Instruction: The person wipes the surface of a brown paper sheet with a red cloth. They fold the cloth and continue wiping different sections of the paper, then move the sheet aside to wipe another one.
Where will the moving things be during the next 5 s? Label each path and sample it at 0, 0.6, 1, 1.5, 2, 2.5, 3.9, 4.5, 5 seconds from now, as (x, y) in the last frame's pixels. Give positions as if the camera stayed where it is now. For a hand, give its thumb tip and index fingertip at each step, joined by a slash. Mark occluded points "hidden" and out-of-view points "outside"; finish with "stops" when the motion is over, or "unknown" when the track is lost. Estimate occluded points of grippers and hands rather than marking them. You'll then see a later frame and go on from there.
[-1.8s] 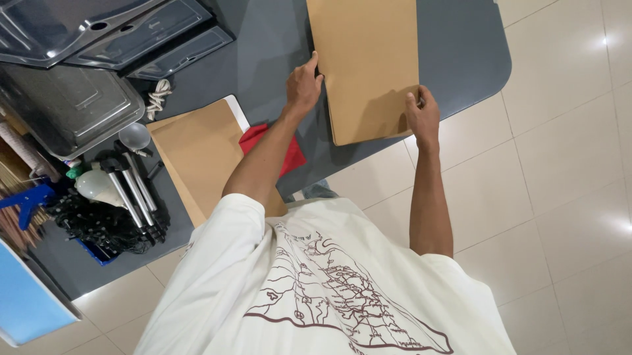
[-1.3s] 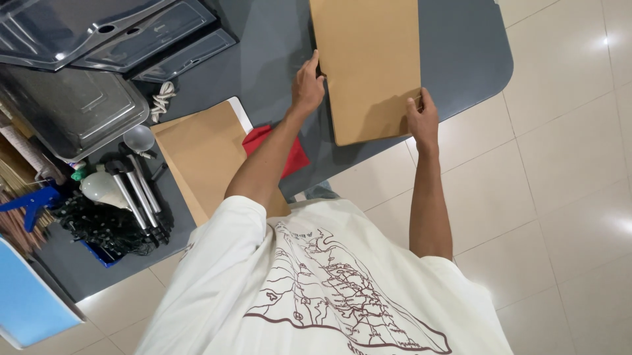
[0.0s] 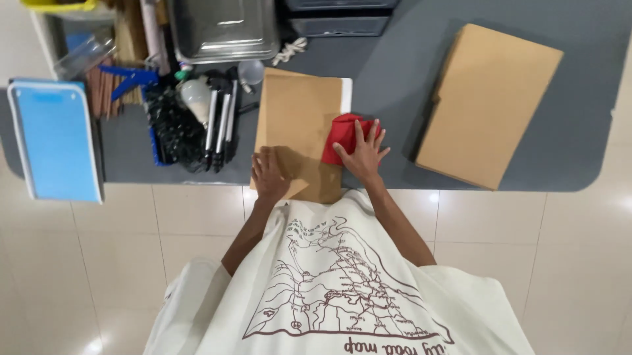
red cloth: (351, 139) (310, 178) (339, 141) (363, 137) (321, 160) (319, 152) (350, 129) (372, 135) (324, 173)
brown paper folder with white tab: (304, 136) (322, 128) (331, 114) (330, 119) (330, 120) (329, 121) (339, 121) (341, 123) (335, 119)
left hand: (290, 177)/(270, 149) (282, 153)/(286, 127) (282, 154)/(281, 133) (292, 161)/(279, 131) (292, 162)/(279, 128) (294, 162)/(281, 128) (296, 164)/(286, 129) (298, 164)/(287, 130) (296, 162)/(279, 127)
right hand: (334, 148)/(357, 122) (308, 188)/(303, 170) (324, 146)/(335, 129) (347, 142)/(356, 124) (317, 177)/(310, 160) (303, 166)/(310, 148) (336, 132)/(344, 115) (360, 140)/(376, 116) (320, 186)/(306, 168)

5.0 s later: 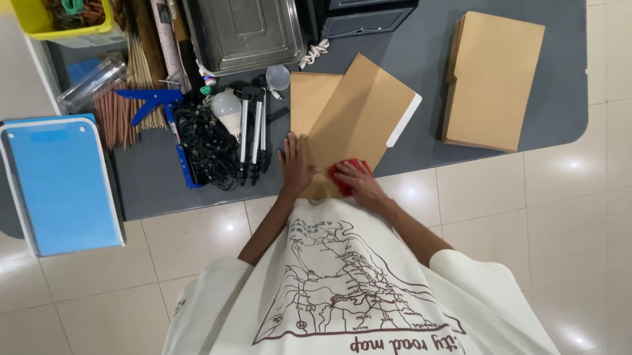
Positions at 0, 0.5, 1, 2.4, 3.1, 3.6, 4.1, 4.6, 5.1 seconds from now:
red cloth: (350, 176) (346, 132) (362, 139) (347, 159) (372, 151) (371, 155) (362, 164) (375, 163) (365, 172)
brown paper folder with white tab: (359, 120) (360, 121) (358, 119) (377, 108) (385, 105) (373, 105) (364, 110) stops
left hand: (320, 169)/(301, 135) (318, 169)/(301, 135) (312, 168)/(305, 138) (306, 164)/(308, 139) (303, 164)/(304, 139) (309, 154)/(301, 145) (313, 153)/(307, 145) (322, 154)/(315, 156) (336, 160)/(334, 162)
right hand: (351, 189)/(335, 173) (340, 141)/(338, 119) (354, 149)/(359, 123) (339, 170)/(335, 145) (362, 160)/(369, 137) (358, 161)/(375, 141) (357, 175)/(361, 151) (378, 166)/(386, 151) (367, 176)/(375, 160)

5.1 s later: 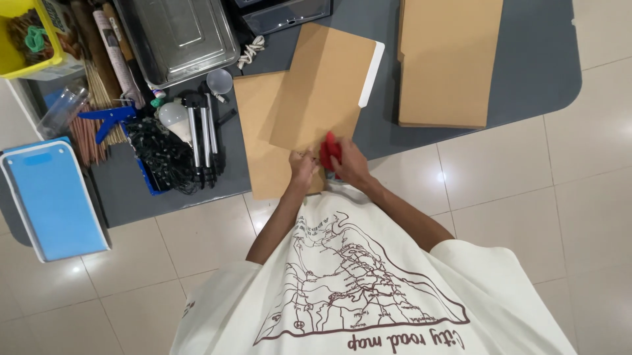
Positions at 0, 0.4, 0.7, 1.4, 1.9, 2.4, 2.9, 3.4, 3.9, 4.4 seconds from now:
red cloth: (330, 152) (352, 128) (342, 142) (339, 138) (375, 95) (353, 145) (344, 150) (372, 120) (362, 111) (334, 117)
brown paper folder with white tab: (324, 94) (320, 113) (318, 118) (324, 118) (322, 118) (323, 122) (325, 124) (329, 139) stops
left hand: (312, 146)/(310, 149) (294, 162)/(296, 161) (290, 164)/(282, 162) (298, 165)/(290, 161) (298, 165)/(288, 162) (300, 165)/(291, 165) (300, 167)/(290, 164) (301, 175)/(279, 169) stops
right hand: (333, 156)/(338, 139) (358, 136)/(352, 125) (331, 155)/(333, 138) (330, 154)/(331, 129) (356, 107)/(365, 84) (345, 167)/(337, 144) (334, 169)/(330, 145) (356, 133)/(362, 108) (349, 130)/(349, 103) (325, 137)/(317, 111)

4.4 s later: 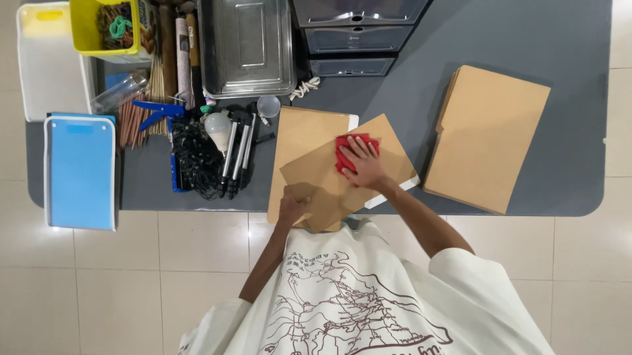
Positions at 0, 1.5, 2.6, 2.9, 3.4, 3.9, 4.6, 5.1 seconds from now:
red cloth: (355, 154) (370, 189) (378, 150) (381, 154) (355, 154) (399, 164) (398, 181) (394, 174)
left hand: (308, 198)/(294, 188) (306, 195)/(292, 186) (308, 194)/(292, 187) (308, 194)/(294, 188) (310, 195)/(295, 188) (310, 195)/(297, 187) (310, 193)/(298, 188) (314, 188)/(309, 183)
right hand: (343, 169)/(342, 144) (356, 203)/(358, 180) (360, 156)/(373, 136) (363, 164)/(372, 142) (339, 168)/(344, 144) (380, 169)/(394, 150) (379, 191)/(385, 171) (383, 179)/(386, 161)

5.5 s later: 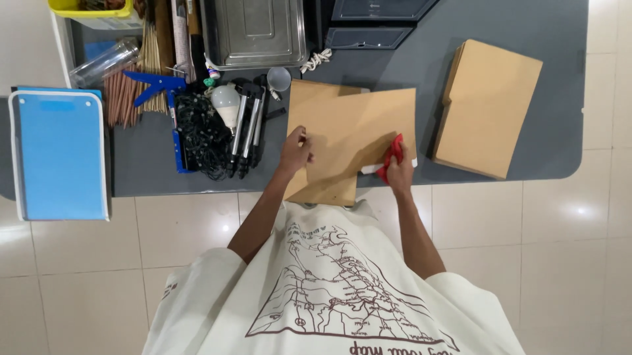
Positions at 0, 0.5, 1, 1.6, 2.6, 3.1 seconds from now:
red cloth: (392, 160) (414, 157) (404, 168) (404, 156) (358, 126) (345, 150)
brown paper folder with white tab: (355, 133) (371, 117) (342, 115) (363, 133) (380, 135) (378, 134)
left hand: (312, 139)/(308, 133) (314, 138)/(319, 134) (301, 135)/(279, 120) (313, 149)/(318, 150) (327, 155)/(330, 156) (326, 155)/(329, 157)
right hand: (393, 156)/(401, 140) (430, 146)/(427, 134) (416, 159)/(415, 152) (410, 151)/(422, 139) (347, 141)/(341, 122) (334, 165)/(333, 143)

